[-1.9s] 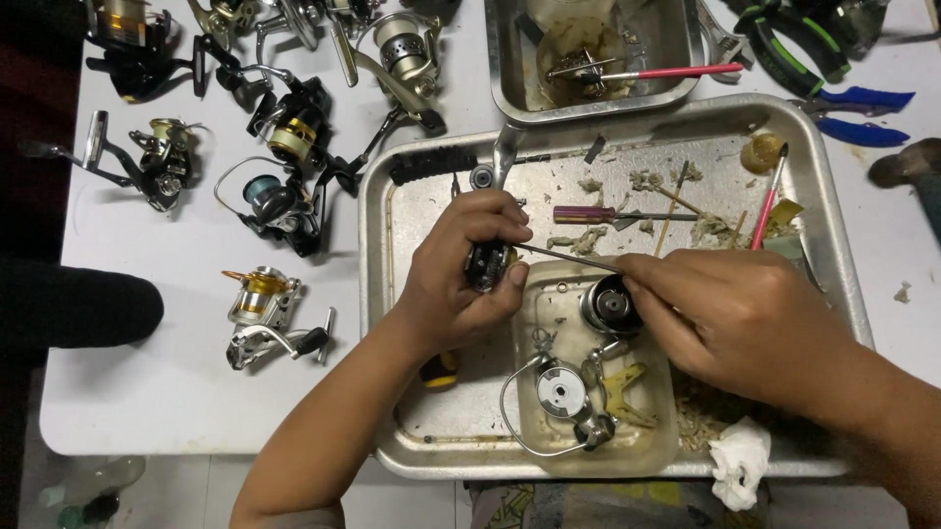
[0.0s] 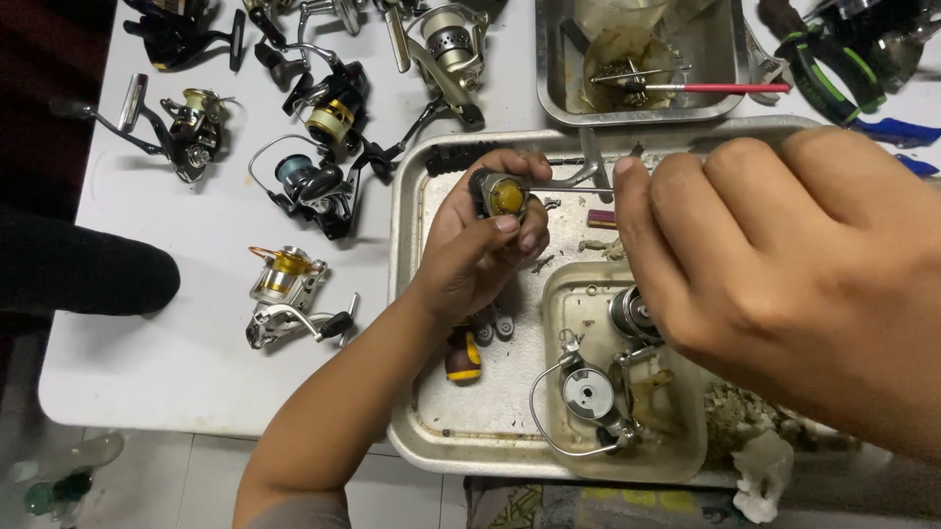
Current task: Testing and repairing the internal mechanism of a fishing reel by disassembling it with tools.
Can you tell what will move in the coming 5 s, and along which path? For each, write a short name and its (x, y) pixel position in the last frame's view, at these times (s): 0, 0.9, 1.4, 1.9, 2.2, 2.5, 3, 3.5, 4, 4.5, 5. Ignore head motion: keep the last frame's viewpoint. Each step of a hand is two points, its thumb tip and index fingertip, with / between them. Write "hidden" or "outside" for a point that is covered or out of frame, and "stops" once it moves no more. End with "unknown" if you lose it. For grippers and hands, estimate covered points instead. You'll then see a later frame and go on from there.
dark fishing reel body with yellow grease: (503, 197) (500, 199) (524, 219) (543, 233) (548, 240) (556, 249) (563, 258) (573, 281) (578, 276) (586, 287) (583, 276)
thin metal screwdriver: hidden (584, 197) (640, 223) (640, 275) (640, 283) (646, 292) (648, 299) (651, 334) (634, 324) (637, 333) (629, 321)
left hand: (517, 223)/(527, 175) (506, 225)/(522, 178) (520, 235)/(546, 200) (549, 233)/(566, 216) (560, 244)/(577, 225) (570, 257)/(587, 235) (565, 254)/(589, 239) (576, 291)/(607, 266) (582, 290)/(608, 268) (591, 301)/(618, 278) (587, 291)/(609, 266)

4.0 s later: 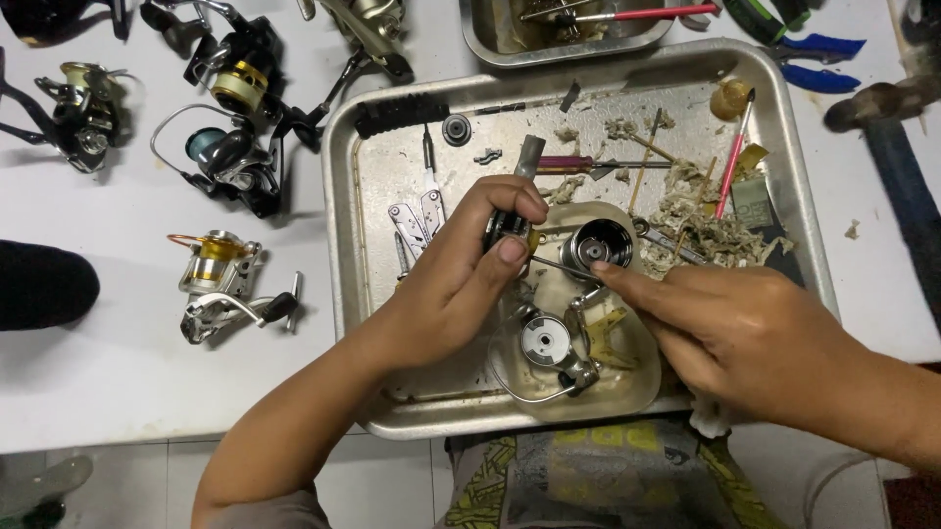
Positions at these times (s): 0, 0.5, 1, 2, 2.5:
thin metal screwdriver: (581, 273) (584, 283) (577, 271) (597, 259) (601, 258)
right hand: (653, 320)/(602, 272) (648, 324)/(603, 278) (656, 323)/(602, 276) (621, 272)/(624, 260) (627, 266)/(626, 258)

